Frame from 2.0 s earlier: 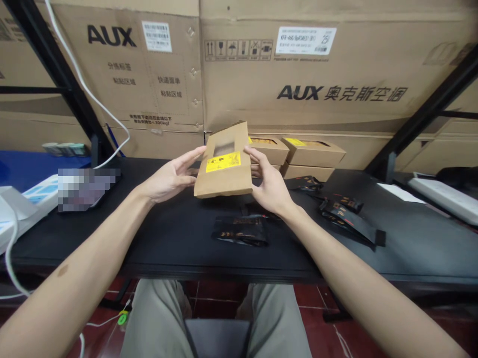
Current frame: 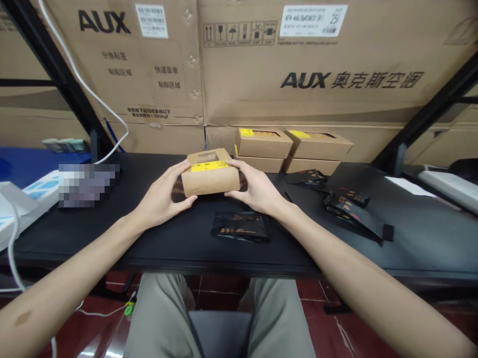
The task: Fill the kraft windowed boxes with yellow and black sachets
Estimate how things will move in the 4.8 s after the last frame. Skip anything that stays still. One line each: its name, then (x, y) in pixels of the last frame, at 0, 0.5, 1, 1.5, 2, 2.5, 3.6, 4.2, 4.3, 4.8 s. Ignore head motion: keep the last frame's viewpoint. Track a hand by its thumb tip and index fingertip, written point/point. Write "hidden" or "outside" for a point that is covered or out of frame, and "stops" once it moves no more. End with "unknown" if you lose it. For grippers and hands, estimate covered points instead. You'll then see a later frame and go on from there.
open kraft windowed box with yellow label: (210, 172) (212, 174) (210, 173) (208, 173) (208, 175) (211, 174) (186, 151) (191, 155) (196, 155) (202, 152)
black sachet: (240, 226) (240, 226) (240, 226) (240, 226) (240, 226) (240, 226) (240, 226) (232, 205) (235, 191) (229, 167)
left hand: (196, 197)/(193, 164) (194, 198)/(195, 167) (192, 195)/(191, 164) (191, 197)/(190, 167) (194, 199)/(192, 171) (198, 199)/(195, 171) (183, 173)/(172, 154) (192, 169)/(177, 154) (198, 169)/(182, 153) (202, 181)/(189, 163)
right hand: (227, 194)/(222, 163) (228, 193)/(226, 164) (222, 194)/(225, 159) (224, 191)/(224, 160) (230, 193)/(220, 166) (229, 195)/(226, 170) (225, 184)/(222, 174) (223, 219)/(213, 193) (230, 197)/(223, 172) (241, 159)/(251, 164)

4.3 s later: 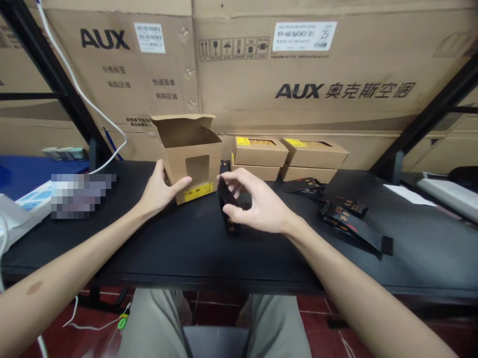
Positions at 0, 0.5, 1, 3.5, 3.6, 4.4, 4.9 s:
open kraft windowed box with yellow label: (191, 164) (197, 161) (201, 166) (201, 165) (201, 166) (175, 153) (179, 156)
black sachet: (228, 203) (222, 178) (170, 100) (209, 177) (209, 179) (185, 173) (185, 173)
black sachet: (226, 166) hidden hidden hidden hidden (213, 169) (219, 180)
left hand: (192, 178)/(177, 162) (196, 190)/(184, 172) (196, 190)/(185, 173) (197, 193)/(187, 175) (197, 194)/(187, 175) (175, 175)/(159, 158) (177, 178)/(162, 160)
right hand: (222, 209)/(216, 183) (232, 171)/(244, 174) (175, 94)/(183, 92) (165, 157)/(180, 149) (170, 165)/(184, 158) (207, 178)/(215, 175) (211, 197)/(216, 192)

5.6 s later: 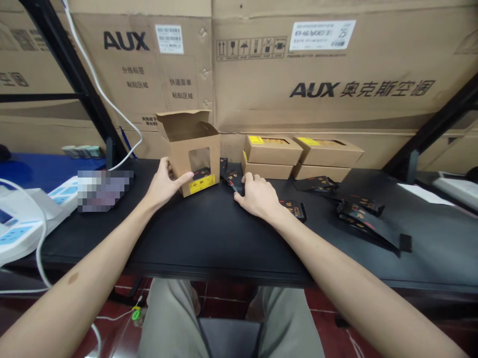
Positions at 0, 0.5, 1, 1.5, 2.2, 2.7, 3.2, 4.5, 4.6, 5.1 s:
open kraft windowed box with yellow label: (192, 158) (191, 158) (192, 158) (193, 159) (200, 161) (201, 160) (204, 160) (182, 157) (179, 157) (186, 158)
black sachet: (235, 182) (235, 177) (239, 172) (237, 174) (196, 129) (206, 164) (212, 165) (195, 169) stops
left hand: (195, 174)/(179, 159) (193, 173)/(179, 160) (193, 174)/(179, 161) (194, 175)/(180, 161) (197, 178)/(184, 163) (198, 179)/(185, 163) (199, 178)/(188, 162) (179, 174)/(164, 158) (178, 173)/(162, 157) (182, 175)/(169, 158)
right hand: (237, 192)/(245, 182) (249, 188)/(240, 171) (251, 174)/(248, 158) (252, 170)/(246, 168) (210, 108)/(201, 110) (197, 138)/(191, 140) (203, 144)/(205, 140) (214, 160)/(218, 159) (215, 174)/(218, 171) (221, 189)/(223, 188)

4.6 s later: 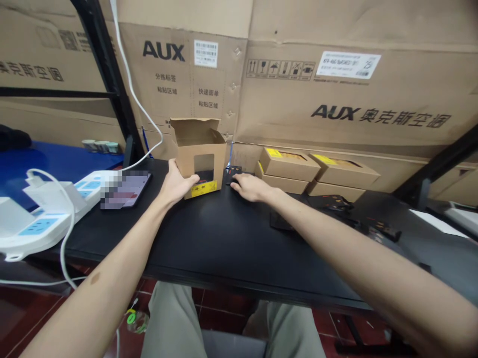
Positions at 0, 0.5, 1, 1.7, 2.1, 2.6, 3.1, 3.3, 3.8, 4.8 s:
open kraft windowed box with yellow label: (200, 163) (207, 164) (210, 165) (210, 165) (210, 164) (214, 164) (220, 166) (223, 166) (225, 165) (210, 165)
black sachet: (234, 176) (244, 184) (249, 193) (247, 195) (249, 195) (248, 190) (247, 189) (249, 184) (249, 185) (242, 188)
left hand: (198, 178)/(183, 162) (202, 181)/(190, 163) (211, 185)/(197, 168) (214, 185)/(195, 166) (214, 183)/(195, 168) (217, 183)/(200, 170) (220, 182)/(203, 172) (221, 185)/(205, 173) (220, 185)/(206, 171) (207, 186)/(192, 176)
right hand: (232, 183)/(234, 179) (239, 199)/(239, 197) (245, 202)/(247, 196) (240, 207)/(244, 185) (243, 205)/(246, 184) (244, 203)/(244, 198) (249, 200)/(248, 201) (254, 191)/(252, 192) (251, 191)/(247, 189) (250, 185)/(245, 184)

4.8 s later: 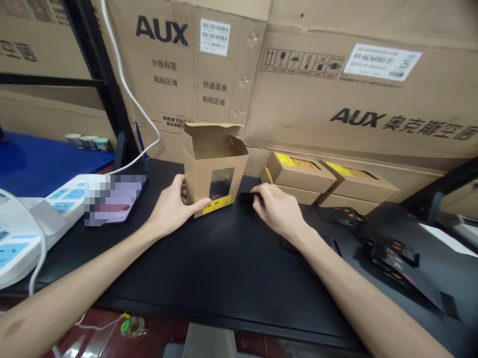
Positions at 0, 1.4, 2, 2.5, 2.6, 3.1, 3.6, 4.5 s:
open kraft windowed box with yellow label: (215, 175) (219, 184) (228, 191) (227, 192) (227, 192) (223, 190) (223, 189) hidden
black sachet: (248, 199) (301, 154) (231, 191) (232, 201) stops
black sachet: (327, 246) (327, 246) (327, 246) (327, 246) (327, 246) (327, 246) (309, 243) (291, 222)
left hand: (212, 201)/(194, 186) (215, 211)/(200, 192) (224, 223)/(207, 199) (222, 222)/(206, 198) (222, 222)/(206, 199) (221, 218)/(208, 197) (220, 217)/(207, 193) unknown
right hand: (259, 199)/(253, 196) (318, 154)/(317, 154) (214, 176)/(222, 170) (207, 194)/(207, 184) (203, 194)/(208, 189) (233, 170)/(235, 184) (301, 253)/(282, 225) (288, 218)/(296, 217)

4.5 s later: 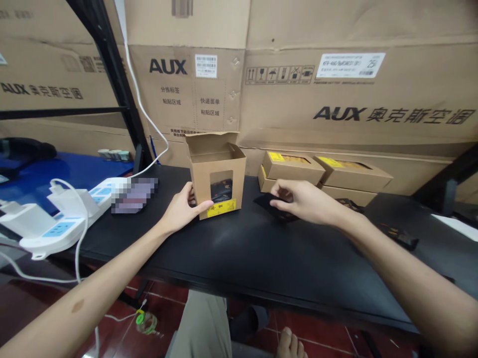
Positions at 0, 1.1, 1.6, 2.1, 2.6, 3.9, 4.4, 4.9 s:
black sachet: (275, 206) (269, 194) (268, 195) (268, 195) (267, 194) (264, 191) (287, 143) (205, 158)
right hand: (272, 202)/(279, 201) (280, 186)/(282, 187) (278, 187)/(282, 187) (278, 187)/(283, 187) (278, 188)/(283, 188) (273, 191)/(278, 189) (309, 148)/(321, 149) (215, 152)/(218, 155)

